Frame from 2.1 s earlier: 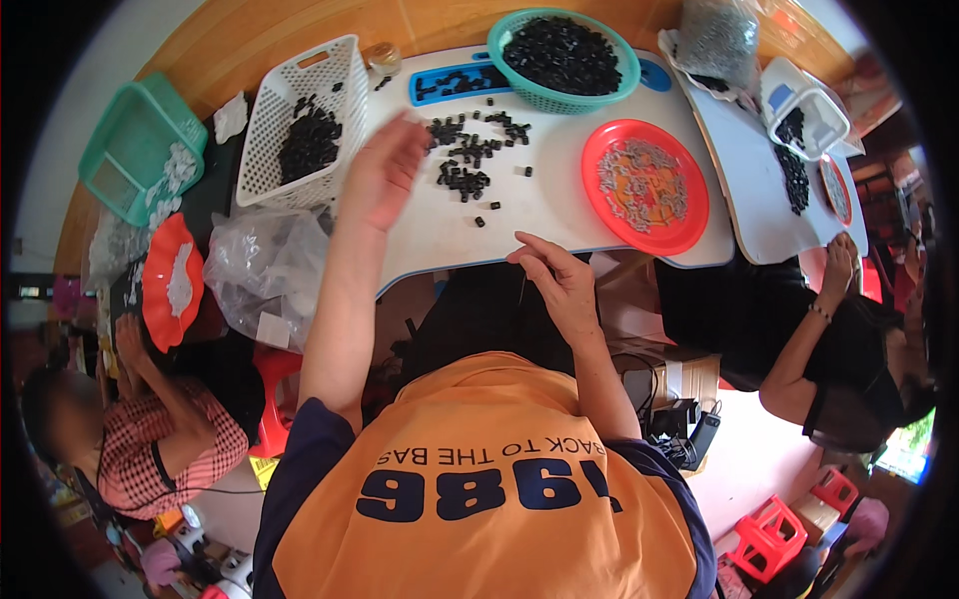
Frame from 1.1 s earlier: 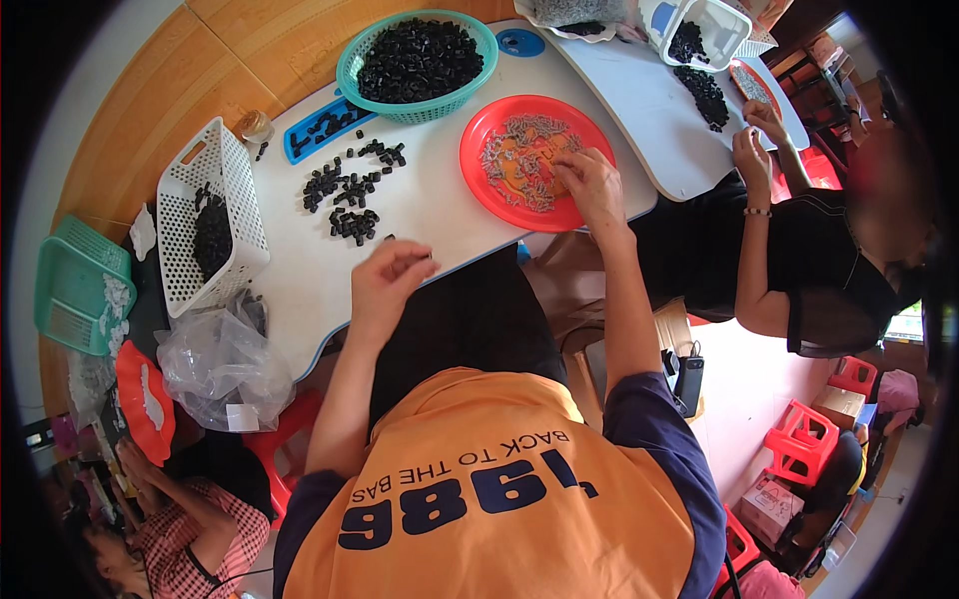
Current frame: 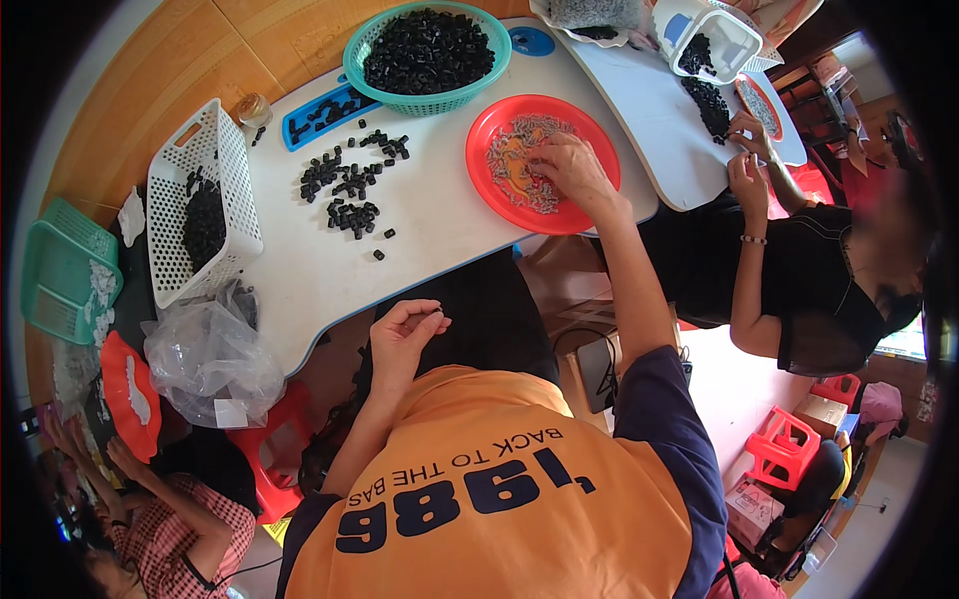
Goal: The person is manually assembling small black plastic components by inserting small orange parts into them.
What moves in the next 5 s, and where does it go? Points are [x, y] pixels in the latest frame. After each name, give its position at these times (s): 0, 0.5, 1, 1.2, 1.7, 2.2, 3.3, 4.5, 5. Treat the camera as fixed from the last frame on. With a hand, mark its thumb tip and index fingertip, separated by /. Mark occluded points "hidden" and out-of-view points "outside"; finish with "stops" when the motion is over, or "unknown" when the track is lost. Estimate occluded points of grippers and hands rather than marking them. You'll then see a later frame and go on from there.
small black plastic barrel: [441, 310] [417, 295] [387, 305] [381, 310] [373, 313] [360, 310] [343, 320] [313, 311] [317, 330]
small black plastic plunger: hidden hidden hidden hidden hidden hidden hidden [362, 258] [358, 304]
left hand: [438, 318]/[438, 306] [425, 301]/[419, 283] [408, 306]/[398, 290] [402, 306]/[394, 292] [398, 310]/[388, 297] [384, 308]/[376, 294] [369, 321]/[359, 306] [344, 309]/[334, 289] [343, 323]/[335, 304]
right hand: [539, 166]/[533, 158] [527, 164]/[525, 159] [420, 294]/[413, 280] [408, 302]/[404, 289] [408, 301]/[401, 291] [391, 300]/[384, 282] [393, 171]/[369, 167] [369, 258]/[353, 250] [366, 307]/[353, 295]

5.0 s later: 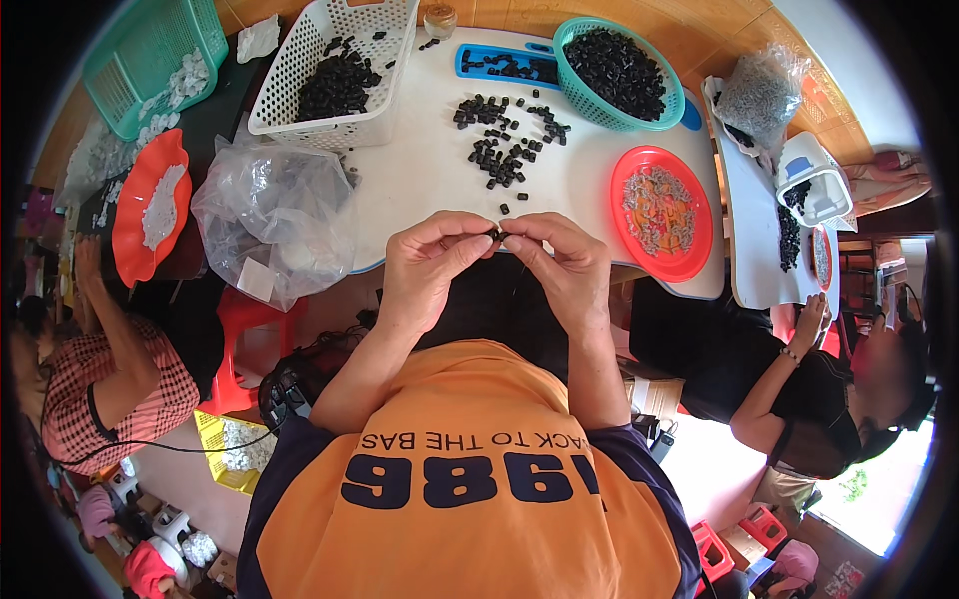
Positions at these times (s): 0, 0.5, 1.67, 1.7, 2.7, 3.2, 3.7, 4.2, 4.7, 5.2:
small black plastic barrel: [493, 234] [493, 239] [496, 251] [495, 251] [492, 263] hidden hidden hidden hidden hidden
small black plastic plunger: [503, 237] [497, 241] [497, 249] [497, 249] [494, 263] hidden hidden hidden hidden hidden
small black plastic barrel: [523, 196] [523, 196] [523, 196] [523, 196] [523, 196] [523, 196] [520, 220] [508, 240] [497, 247] [532, 241]
left hand: [480, 246]/[485, 224] [476, 245]/[485, 226] [479, 253]/[495, 234] [480, 254]/[495, 235] [482, 257]/[492, 254] [346, 92]/[366, 86] [505, 210]/[507, 208] [501, 239]/[507, 229] [489, 245]/[495, 235] [516, 244]/[526, 232]
right hand: [510, 244]/[505, 226] [504, 252]/[505, 234] [487, 271]/[484, 238] [486, 271]/[484, 237] [481, 278]/[483, 244] [535, 205]/[536, 188] [522, 231]/[527, 215] [642, 213]/[642, 206] [661, 207]/[663, 202] [588, 241]/[589, 235]

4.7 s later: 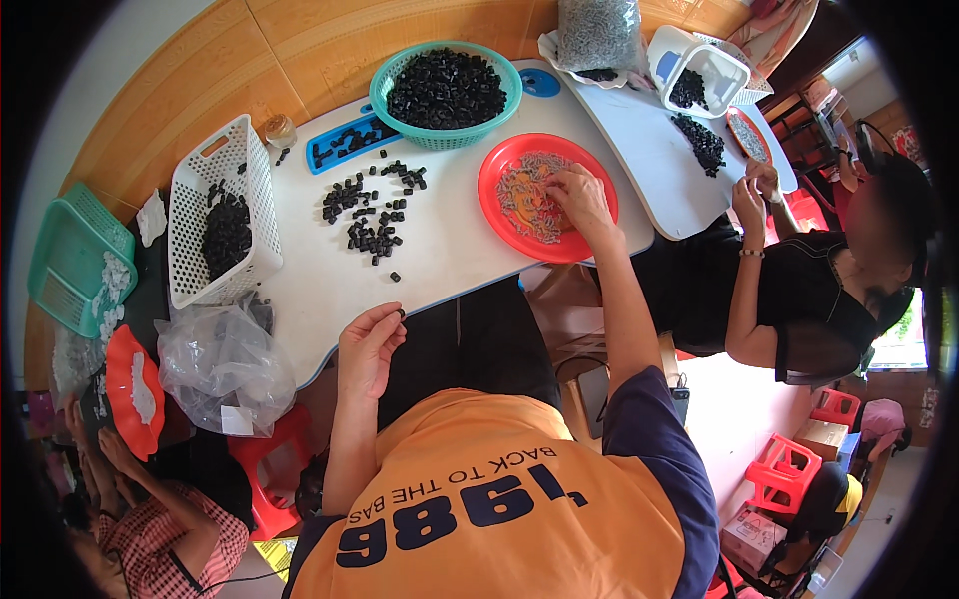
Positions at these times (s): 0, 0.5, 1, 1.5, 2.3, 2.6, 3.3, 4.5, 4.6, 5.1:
small black plastic barrel: [402, 314] [412, 304] [412, 319] [389, 319] [354, 319] [370, 316] [378, 349] [392, 376] [392, 366] [390, 336]
small black plastic plunger: hidden hidden hidden hidden [382, 233] [388, 312] [386, 345] [397, 369] [397, 360] [397, 330]
left hand: [393, 316]/[397, 304] [401, 312]/[407, 296] [410, 327]/[409, 312] [395, 335]/[399, 322] [350, 325]/[353, 312] [359, 321]/[365, 306] [368, 349]/[371, 333] [382, 378]/[389, 355] [384, 368]/[394, 348] [384, 340]/[393, 325]
right hand: [551, 189]/[552, 183] [457, 280]/[457, 273] [431, 322]/[429, 310] [404, 332]/[403, 321] [385, 233]/[379, 227] [393, 323]/[388, 306] [392, 354]/[393, 343] [399, 389]/[384, 363] [397, 381]/[382, 355] [395, 350]/[382, 326]

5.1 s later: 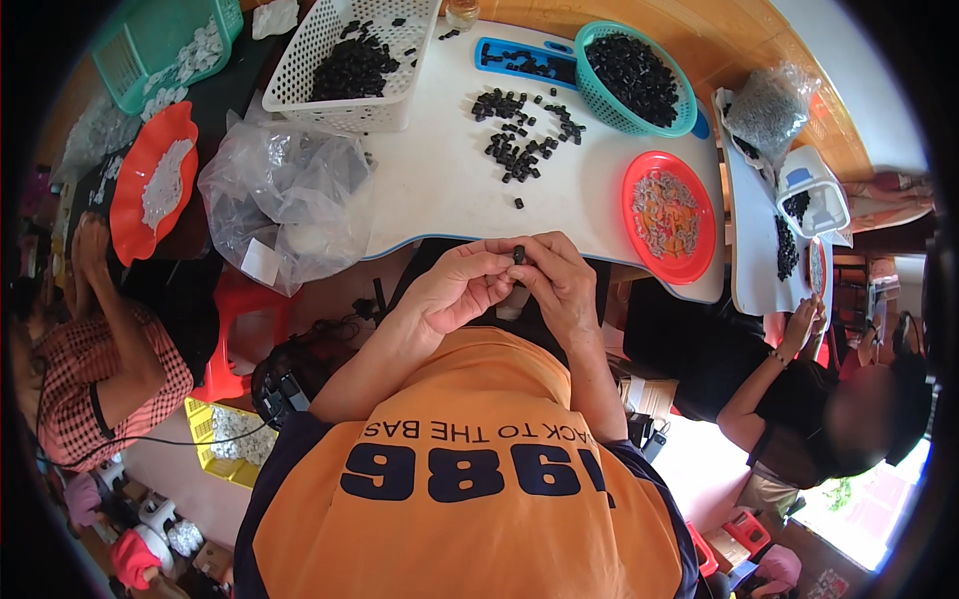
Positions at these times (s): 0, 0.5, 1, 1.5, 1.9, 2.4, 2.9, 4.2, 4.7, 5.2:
small black plastic barrel: [518, 202] [518, 202] [518, 202] [528, 208] [528, 229] [531, 240] [547, 237] [513, 248] [486, 232] [514, 215]
small black plastic plunger: hidden hidden hidden hidden hidden hidden hidden hidden [508, 127] [521, 217]
left hand: [498, 255]/[513, 246] [517, 252]/[527, 252] [470, 186]/[486, 179] [510, 200]/[508, 192] [515, 225]/[522, 214] [516, 240]/[522, 230] [528, 241]/[536, 228] [497, 246]/[506, 237] [470, 233]/[477, 224] [495, 217]/[502, 204]
right hand: [510, 271]/[512, 241] [518, 272]/[521, 242] [533, 235]/[533, 209] [522, 221]/[527, 208] [583, 239]/[592, 222] [669, 208]/[672, 201] [674, 207]/[673, 201] [531, 143]/[529, 137] [523, 134]/[519, 126] [528, 224]/[522, 210]

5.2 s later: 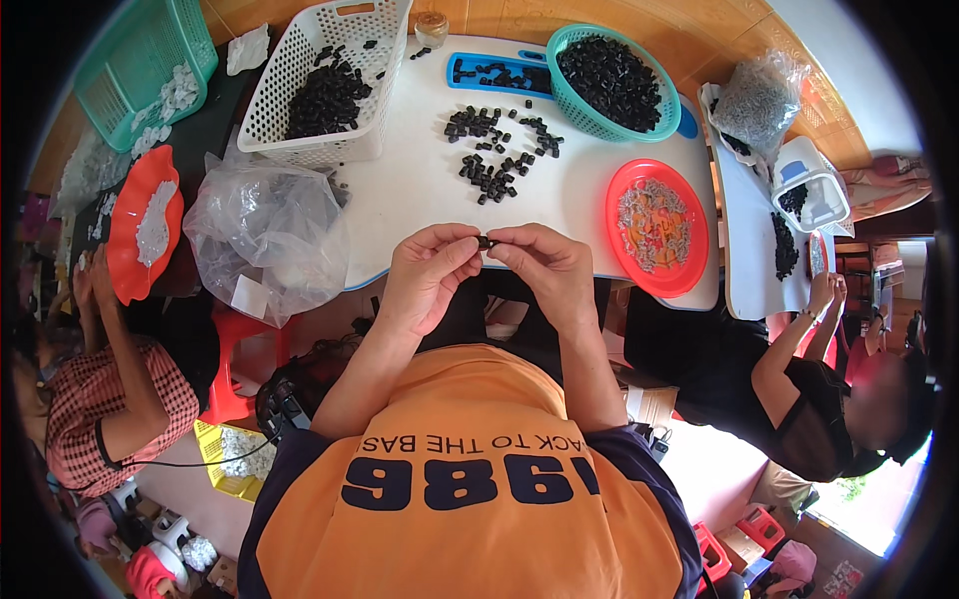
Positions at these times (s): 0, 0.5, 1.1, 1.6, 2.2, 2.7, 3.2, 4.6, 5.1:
small black plastic barrel: [482, 243] [482, 247] [485, 259] [489, 260] [487, 268] hidden hidden hidden hidden
small black plastic plunger: [491, 243] [485, 249] [486, 257] [490, 259] [489, 268] hidden hidden hidden hidden
small black plastic barrel: hidden hidden hidden hidden hidden hidden hidden [465, 236] [524, 252]
left hand: [465, 246]/[471, 231] [469, 249]/[474, 232] [468, 260]/[482, 240] [471, 264]/[490, 250] [474, 260]/[486, 257] [327, 90]/[339, 72] [483, 173]/[481, 161] [463, 244]/[463, 231] [528, 270]/[527, 246]
right hand: [499, 250]/[492, 236] [487, 262]/[487, 242] [479, 279]/[476, 248] [483, 280]/[479, 252] [481, 282]/[476, 253] [557, 253]/[557, 219] [649, 268]/[647, 251] [677, 211]/[677, 207] [583, 242]/[574, 234]

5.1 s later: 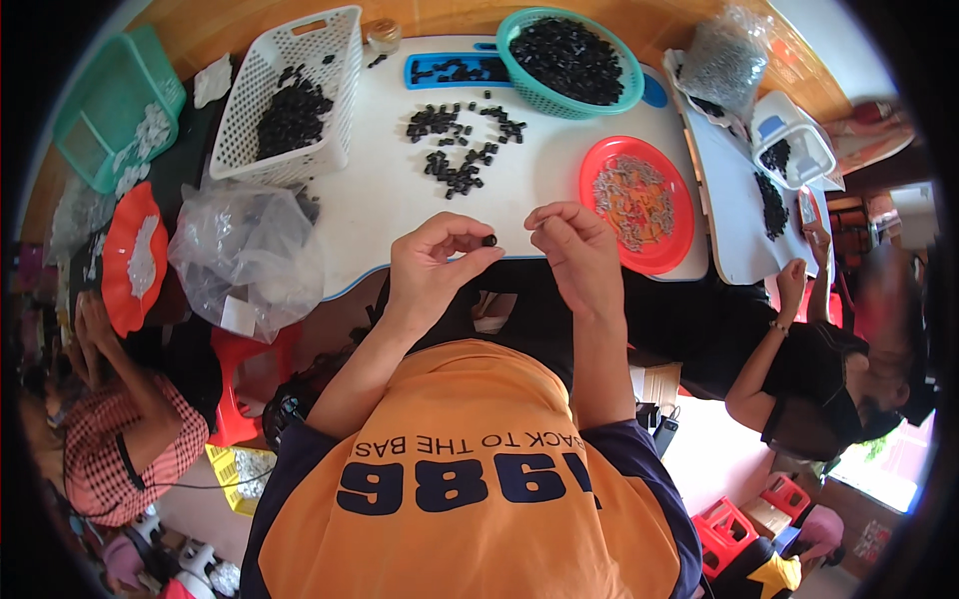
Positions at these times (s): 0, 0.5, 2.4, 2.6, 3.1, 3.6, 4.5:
small black plastic barrel: [489, 240] [470, 247] [424, 235] [433, 239] [436, 242] [440, 238] [464, 249]
small black plastic plunger: hidden hidden [446, 223] [441, 236] [440, 240] [442, 237] [465, 247]
left hand: [496, 257]/[490, 233] [474, 257]/[466, 240] [412, 242]/[422, 222] [419, 247]/[427, 234] [423, 249]/[431, 232] [423, 244]/[431, 223] [445, 260]/[460, 233]
right hand: [547, 221]/[537, 214] [483, 249]/[484, 240] [450, 224]/[438, 214] [448, 237]/[438, 225] [447, 246]/[441, 230] [442, 252]/[444, 229] [455, 268]/[446, 242]

